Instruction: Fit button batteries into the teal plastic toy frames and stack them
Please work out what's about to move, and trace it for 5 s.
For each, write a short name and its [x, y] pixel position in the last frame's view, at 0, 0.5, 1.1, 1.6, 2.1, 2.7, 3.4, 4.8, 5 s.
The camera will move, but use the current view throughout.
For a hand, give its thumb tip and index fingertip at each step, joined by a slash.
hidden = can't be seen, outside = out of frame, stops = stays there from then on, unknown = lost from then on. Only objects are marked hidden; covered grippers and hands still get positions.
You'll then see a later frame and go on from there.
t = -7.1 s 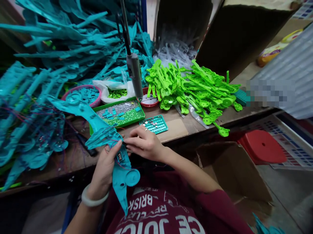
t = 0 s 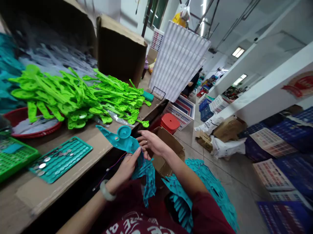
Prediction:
teal plastic toy frame: [135, 155] [115, 154] [69, 151] [85, 153] [56, 156] [42, 167] [34, 174] [45, 169] [45, 169]
right hand: [142, 133]/[139, 133] [157, 126]/[158, 119] [133, 126]/[132, 124] [51, 164]/[49, 171] [144, 120]/[145, 122] [75, 143]/[79, 145] [79, 159]/[65, 161] [83, 172]/[80, 176] [78, 172]/[76, 177]

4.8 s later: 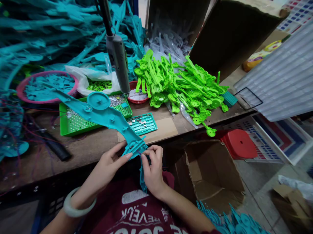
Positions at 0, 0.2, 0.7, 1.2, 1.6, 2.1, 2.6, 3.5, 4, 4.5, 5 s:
teal plastic toy frame: [130, 138] [130, 137] [130, 137] [133, 137] [132, 134] [130, 131] [115, 138] [119, 141] [108, 142] [105, 136] [106, 131]
left hand: [132, 152]/[133, 140] [133, 151]/[129, 139] [134, 150]/[131, 141] [135, 148]/[134, 140] [138, 147]/[135, 138] [136, 142]/[132, 132] [121, 144]/[117, 138] [125, 150]/[123, 142] [114, 149]/[114, 144] [106, 153]/[105, 140] [124, 158]/[127, 154]
right hand: [145, 155]/[142, 157] [143, 153]/[140, 156] [134, 148]/[134, 140] [146, 130]/[148, 131] [141, 131]/[142, 131] [135, 124]/[137, 124] [139, 169]/[144, 164] [144, 120]/[138, 120] [153, 120]/[151, 121] [149, 121]/[147, 121] [145, 119]/[144, 120]

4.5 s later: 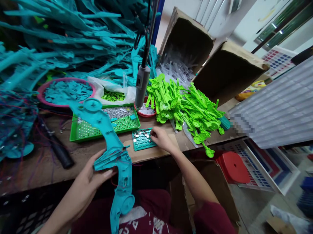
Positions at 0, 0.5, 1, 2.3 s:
teal plastic toy frame: [114, 148] [115, 144] [117, 132] [106, 129]
left hand: [114, 167]/[112, 152] [131, 174]/[132, 169] [122, 151]/[127, 147] [118, 147]/[120, 145]
right hand: [152, 136]/[151, 136] [150, 134]/[149, 136] [131, 165]/[128, 168] [128, 153]/[124, 152]

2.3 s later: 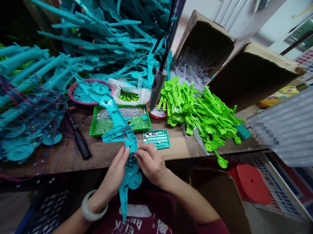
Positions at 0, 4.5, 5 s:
teal plastic toy frame: [120, 129] outside outside
right hand: [139, 154]/[135, 152] outside outside

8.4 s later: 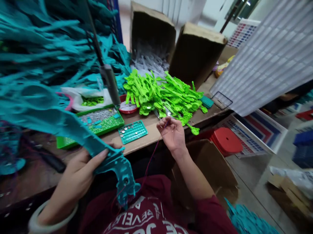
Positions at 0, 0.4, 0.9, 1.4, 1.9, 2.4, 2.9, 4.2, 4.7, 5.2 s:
teal plastic toy frame: [95, 148] [95, 146] [94, 144] [102, 142] [105, 143] [105, 137] [105, 139] [119, 136] stops
left hand: [107, 150]/[109, 147] [108, 145]/[116, 140] [107, 145]/[116, 141] [114, 146]/[122, 139] [116, 145]/[118, 131] [112, 137]/[115, 133] [112, 139]/[116, 138] [120, 148]/[120, 141] stops
right hand: [171, 119]/[168, 119] [110, 136]/[117, 137] [113, 130]/[119, 134] [119, 135]/[124, 131] [115, 140]/[122, 134] [119, 135]/[119, 135] [137, 141]/[137, 145] [133, 151]/[130, 153] [134, 152]/[131, 153] [131, 152]/[128, 151]

